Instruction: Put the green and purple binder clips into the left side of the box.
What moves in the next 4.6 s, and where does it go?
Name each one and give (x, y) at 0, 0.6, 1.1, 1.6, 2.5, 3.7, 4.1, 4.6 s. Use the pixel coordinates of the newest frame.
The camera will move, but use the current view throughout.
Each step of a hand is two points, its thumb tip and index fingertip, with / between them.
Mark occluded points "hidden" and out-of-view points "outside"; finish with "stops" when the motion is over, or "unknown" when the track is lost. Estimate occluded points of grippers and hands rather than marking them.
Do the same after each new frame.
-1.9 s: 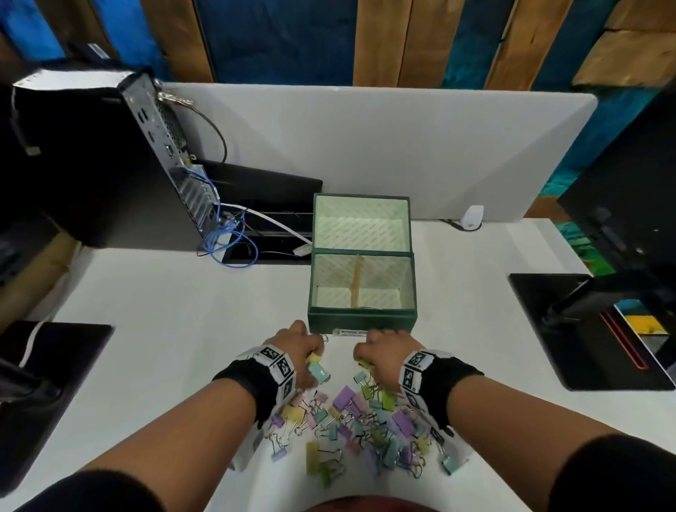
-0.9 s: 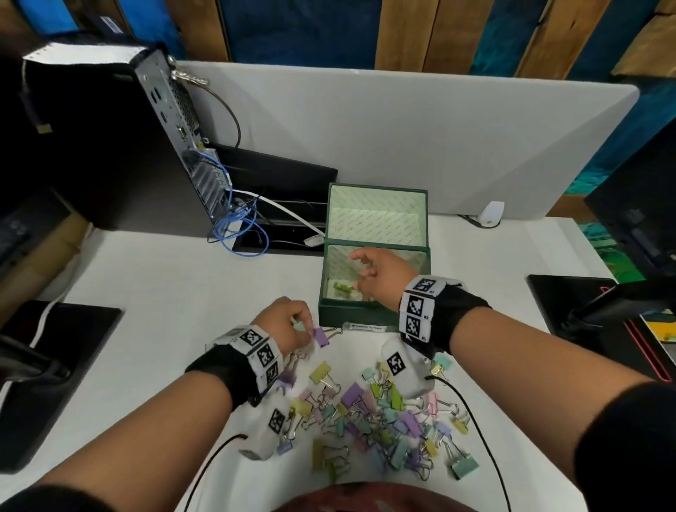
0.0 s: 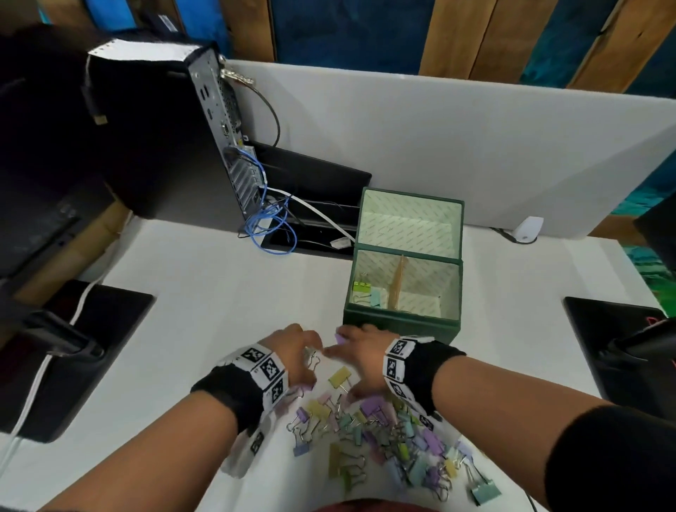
purple binder clip: hidden (313, 382) (307, 365) (332, 307) (375, 299) stops
yellow binder clip: (339, 377) (353, 380) (365, 374) (372, 306) hidden hidden hidden hidden
green binder clip: hidden hidden hidden (285, 376) (285, 376) (289, 382) (282, 377) (293, 342)
small light blue binder clip: hidden hidden hidden (313, 354) (313, 354) hidden hidden (367, 372)
left hand: (317, 381)/(323, 347) (309, 387)/(322, 382) (306, 371)/(318, 365) (340, 317)/(341, 310) (285, 368)/(290, 334) (287, 408)/(301, 383) (289, 407)/(296, 382) (307, 366)/(309, 342)
right hand: (348, 399)/(323, 350) (355, 389)/(345, 368) (381, 381)/(359, 368) (372, 318)/(366, 302) (377, 355)/(356, 352) (351, 404)/(331, 391) (367, 411)/(347, 395) (372, 383)/(360, 366)

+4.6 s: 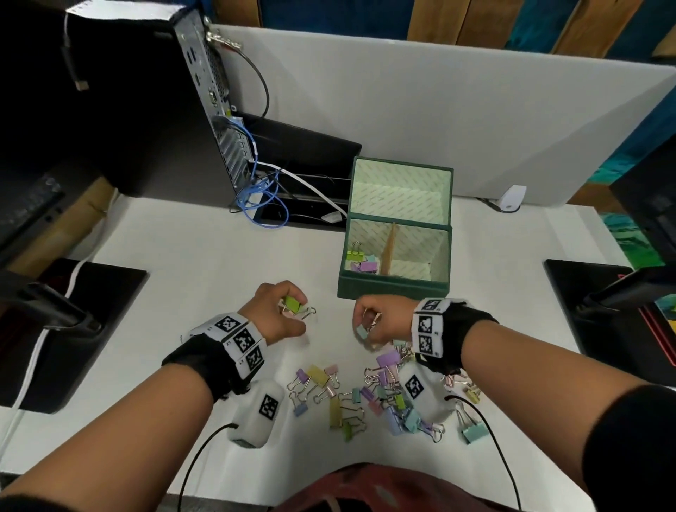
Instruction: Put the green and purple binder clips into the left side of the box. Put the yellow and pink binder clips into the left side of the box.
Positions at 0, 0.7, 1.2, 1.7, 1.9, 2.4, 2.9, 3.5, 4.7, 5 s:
green binder clip: (292, 305) (361, 239) (360, 248) (359, 256) stops
small light blue binder clip: (363, 331) (432, 255) hidden hidden hidden hidden hidden hidden hidden hidden
pink binder clip: (422, 317) (422, 317) (422, 317) (426, 311) (427, 308) (432, 300) hidden hidden hidden hidden
pink binder clip: hidden (384, 332) (384, 332) hidden hidden hidden (358, 248) hidden hidden hidden
large purple binder clip: (389, 359) (389, 359) (389, 359) (389, 359) (389, 359) (389, 359) (389, 359) (388, 359) (414, 289) (379, 262)
large yellow binder clip: (335, 413) (335, 413) (335, 413) (335, 413) (335, 413) (335, 413) (335, 413) (335, 413) (355, 318) (348, 271)
left hand: (305, 328)/(307, 305) (356, 247)/(367, 231) (368, 257)/(381, 241) (378, 337)/(404, 328) (379, 341)/(394, 332) (377, 315)/(387, 313) (353, 241)/(364, 234) (350, 386)/(377, 377) (358, 330)/(360, 318) (352, 278)/(352, 267)
right hand: (368, 342)/(357, 327) (437, 249)/(427, 239) (452, 270)/(438, 257) (437, 334)/(404, 311) (437, 339)/(410, 315) (428, 305)/(421, 300) (416, 270)/(399, 255) (414, 361)/(377, 352) (407, 299)/(406, 285) (389, 248)/(393, 240)

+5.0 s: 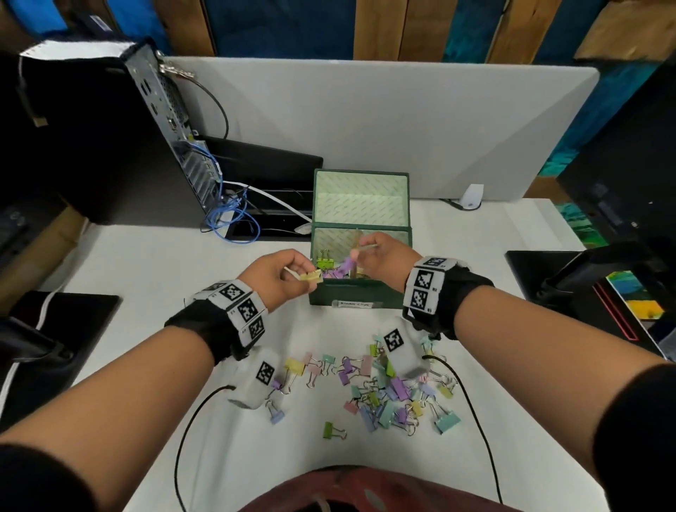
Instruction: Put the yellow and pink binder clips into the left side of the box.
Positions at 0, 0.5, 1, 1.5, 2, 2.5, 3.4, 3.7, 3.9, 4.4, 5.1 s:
yellow binder clip: (295, 366) (295, 366) (295, 358) (295, 351) (277, 334) (276, 333) (311, 257) (333, 266) (330, 268) (322, 273) (322, 273)
pink binder clip: (367, 365) (367, 365) (367, 365) (364, 366) (351, 366) (349, 360) (327, 251) hidden hidden hidden hidden
left hand: (316, 283)/(314, 272) (334, 271)/(335, 246) (315, 384)/(300, 353) (305, 362)/(303, 341) (293, 343)/(287, 329) (292, 340)/(288, 328) (312, 251)/(306, 247) (328, 253)/(324, 243) (339, 262)/(339, 245) (279, 417)/(290, 339) (325, 387)/(330, 338)
right hand: (350, 252)/(356, 244) (392, 319)/(372, 319) (386, 378)/(366, 354) (369, 377)/(351, 351) (352, 377)/(346, 352) (356, 368)/(351, 353) (337, 245)/(339, 239) (359, 251)/(350, 241) (359, 289)/(347, 290) (389, 362)/(367, 323) (363, 382)/(348, 334)

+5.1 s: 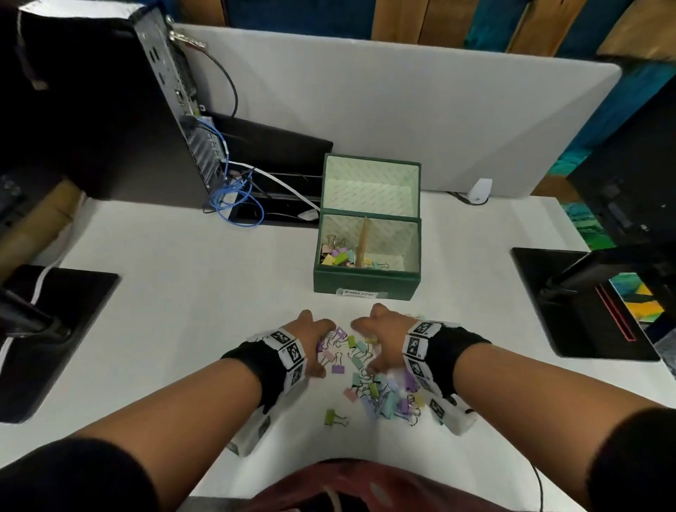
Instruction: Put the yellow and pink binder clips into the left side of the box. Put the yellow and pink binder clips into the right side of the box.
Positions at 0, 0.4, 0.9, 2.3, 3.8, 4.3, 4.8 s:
small pink binder clip: (325, 357) (329, 355) (332, 352) (399, 233) hidden hidden hidden
left hand: (327, 375)/(333, 326) (328, 373)/(328, 327) (329, 360)/(331, 337) (396, 238)/(393, 233) (355, 350)/(360, 328) (347, 344)/(353, 339) (352, 330)/(353, 323)
right hand: (366, 371)/(352, 322) (344, 372)/(334, 327) (361, 348)/(354, 340) (436, 279)/(429, 279) (395, 340)/(375, 322) (386, 342)/(374, 328) (393, 307)/(385, 306)

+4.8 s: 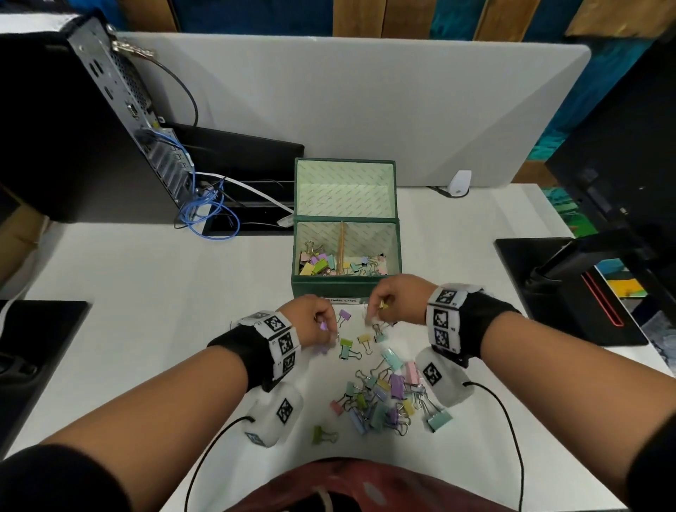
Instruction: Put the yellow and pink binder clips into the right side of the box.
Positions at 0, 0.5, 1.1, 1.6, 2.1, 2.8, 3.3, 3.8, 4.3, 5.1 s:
small yellow binder clip: (364, 340) (364, 340) (364, 340) (364, 340) (373, 343) (383, 343) (396, 322) (393, 265) hidden hidden
small green binder clip: (345, 344) (345, 344) (345, 344) (345, 344) (351, 341) (343, 341) (334, 334) (346, 295) hidden hidden
teal binder clip: (392, 359) (392, 359) (392, 359) (392, 359) (392, 359) (392, 359) (392, 359) (392, 359) (392, 359) (406, 369)
left hand: (335, 342)/(334, 335) (344, 271)/(343, 263) (361, 249)/(363, 240) (347, 364)/(356, 310) (350, 353)/(361, 335) (344, 347)/(349, 337) (337, 341)/(338, 334) (346, 305)/(346, 296) (365, 245)/(362, 239) (408, 401)/(401, 352)
right hand: (375, 314)/(367, 314) (387, 245)/(370, 233) (419, 300)/(404, 301) (379, 346)/(360, 322) (383, 347)/(361, 337) (393, 343)/(380, 336) (405, 322)/(399, 320) (397, 279)/(393, 268) (430, 279)/(419, 277) (413, 392)/(403, 354)

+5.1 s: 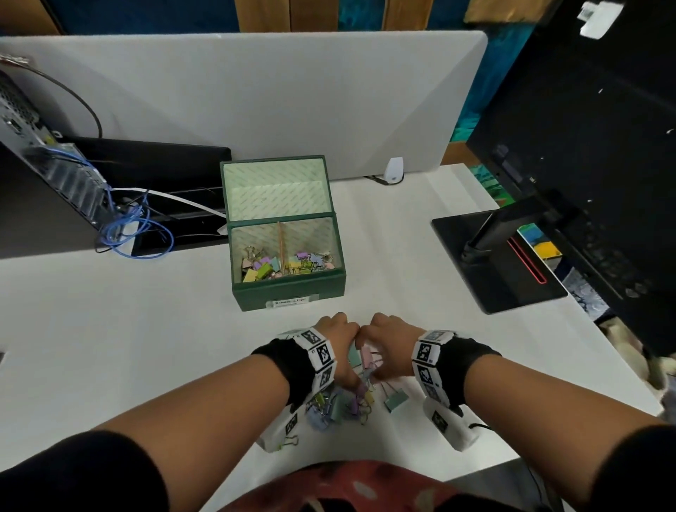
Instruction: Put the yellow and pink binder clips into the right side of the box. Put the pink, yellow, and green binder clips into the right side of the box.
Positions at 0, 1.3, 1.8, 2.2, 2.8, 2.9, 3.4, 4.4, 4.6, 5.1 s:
large pink binder clip: (367, 357) (371, 302) (266, 245) hidden hidden hidden hidden hidden hidden hidden
teal binder clip: (355, 359) (304, 275) (209, 246) (233, 241) hidden hidden hidden hidden hidden hidden
purple binder clip: hidden (317, 287) (237, 264) (261, 268) hidden hidden hidden hidden hidden hidden
olive green binder clip: (279, 441) (279, 441) (279, 441) (279, 441) (279, 441) (279, 441) (319, 396) hidden hidden hidden
large teal binder clip: (396, 400) (396, 400) (396, 400) (396, 400) (396, 400) (396, 400) (383, 401) (363, 396) stops
left hand: (365, 389)/(355, 342) (322, 281)/(320, 272) (235, 252)/(227, 239) (252, 239)/(241, 227) (266, 351)/(262, 327) (273, 392)/(274, 340) (306, 427)/(318, 365) (299, 372)/(309, 351) (295, 365)/(303, 355) (290, 362)/(298, 356)
right hand: (370, 379)/(357, 344) (376, 305)/(371, 292) (281, 257)/(275, 223) (336, 271)/(320, 265) (391, 374)/(374, 331) (408, 391)/(380, 338) (390, 402)/(374, 346) (362, 353)/(342, 346) (364, 356)/(350, 347) (363, 347)/(356, 345)

